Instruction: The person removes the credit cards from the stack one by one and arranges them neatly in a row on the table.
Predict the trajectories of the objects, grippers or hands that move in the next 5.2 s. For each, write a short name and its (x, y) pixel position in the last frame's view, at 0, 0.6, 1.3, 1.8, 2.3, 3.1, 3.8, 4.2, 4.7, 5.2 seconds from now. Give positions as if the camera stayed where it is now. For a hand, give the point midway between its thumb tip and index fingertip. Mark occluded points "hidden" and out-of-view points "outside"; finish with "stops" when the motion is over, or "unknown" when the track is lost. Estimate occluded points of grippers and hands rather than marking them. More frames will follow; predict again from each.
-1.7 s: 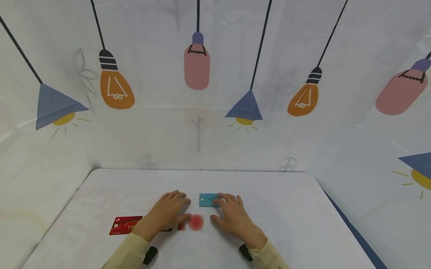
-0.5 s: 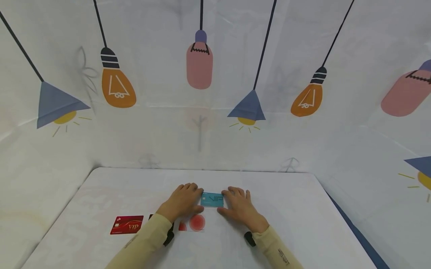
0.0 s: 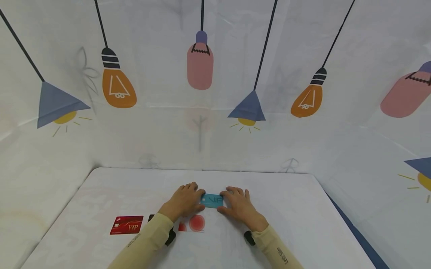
teal VIP card: (212, 200) (213, 201) (213, 201) (213, 202) (215, 203) (220, 214) (220, 222) stops
left hand: (204, 203) (204, 204) (204, 204) (204, 205) (206, 206) (211, 216) (211, 224) stops
right hand: (220, 205) (221, 205) (221, 205) (221, 206) (224, 207) (230, 218) (230, 227) stops

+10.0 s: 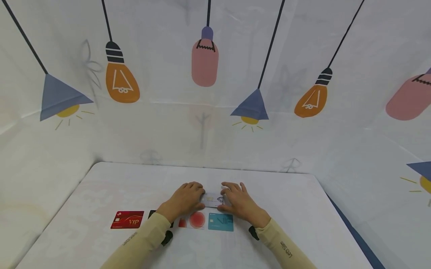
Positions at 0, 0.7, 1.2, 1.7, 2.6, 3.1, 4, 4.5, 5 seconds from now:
pale lavender card: (213, 200) (216, 195) (216, 195) (217, 207) (226, 214) (235, 215) (245, 222) stops
left hand: (204, 203) (205, 198) (206, 198) (209, 210) (217, 217) (227, 218) (237, 225) stops
right hand: (220, 205) (223, 201) (225, 200) (226, 211) (235, 219) (244, 220) (255, 227) stops

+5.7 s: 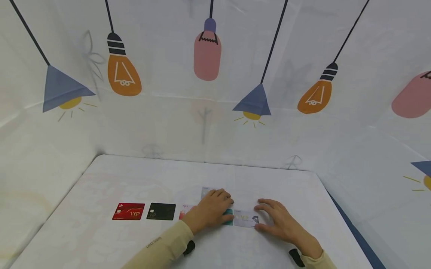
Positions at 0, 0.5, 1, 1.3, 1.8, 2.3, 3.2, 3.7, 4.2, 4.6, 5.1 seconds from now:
pale lavender card: (208, 191) (208, 191) (208, 191) (208, 191) (208, 191) (204, 194) (203, 191) (198, 195) (200, 202) (203, 206) (208, 209)
left hand: (234, 214) (217, 200) (206, 196) (206, 196) (206, 195) (205, 195) (205, 198) (204, 198) (208, 200) (210, 202) (215, 202)
right hand: (257, 221) (251, 218) (243, 212) (236, 207) (221, 198) (219, 198) (217, 199) (217, 200) (221, 202) (225, 204) (231, 204)

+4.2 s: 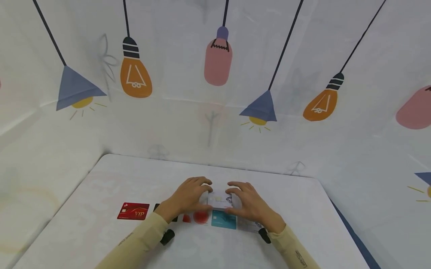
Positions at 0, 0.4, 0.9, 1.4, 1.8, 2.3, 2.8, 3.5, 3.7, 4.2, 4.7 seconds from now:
pale lavender card: (220, 200) (222, 202) (228, 203) (238, 207) (245, 212) (256, 215) (264, 218) (274, 224) stops
left hand: (213, 203) (215, 205) (220, 205) (230, 210) (237, 215) (249, 217) (257, 220) (268, 226) stops
right hand: (226, 205) (230, 207) (236, 208) (247, 212) (254, 217) (266, 220) (273, 223) (283, 228) stops

